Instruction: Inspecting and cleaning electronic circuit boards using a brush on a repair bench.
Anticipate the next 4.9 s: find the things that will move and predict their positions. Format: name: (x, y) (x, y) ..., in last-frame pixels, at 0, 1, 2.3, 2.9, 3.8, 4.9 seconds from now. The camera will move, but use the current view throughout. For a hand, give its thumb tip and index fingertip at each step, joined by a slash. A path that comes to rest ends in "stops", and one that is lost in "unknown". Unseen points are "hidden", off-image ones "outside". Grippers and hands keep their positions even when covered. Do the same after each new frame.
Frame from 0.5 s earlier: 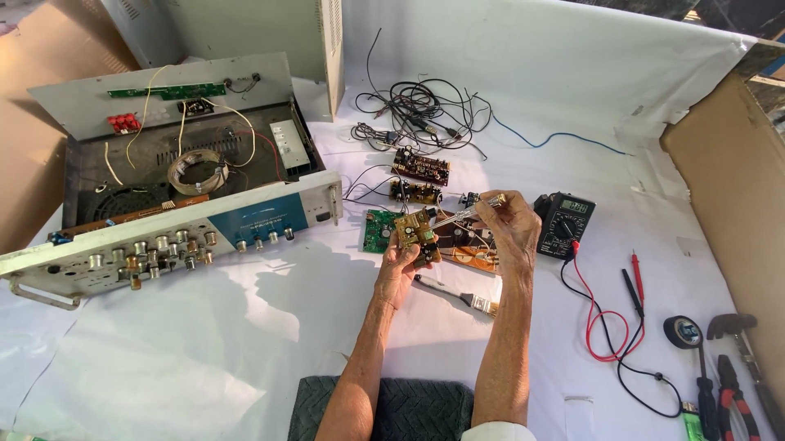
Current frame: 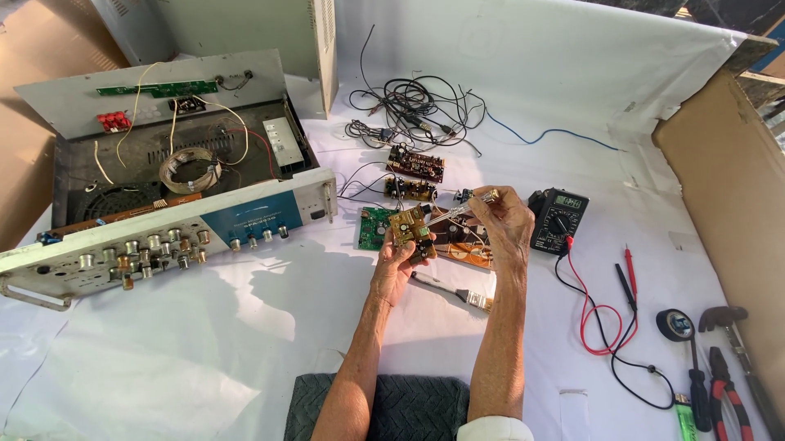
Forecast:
right hand: (470, 200)/(476, 193) (472, 197)/(478, 192) (465, 198)/(470, 194) (483, 197)/(486, 193) (489, 198)/(493, 193) (463, 196)/(470, 192)

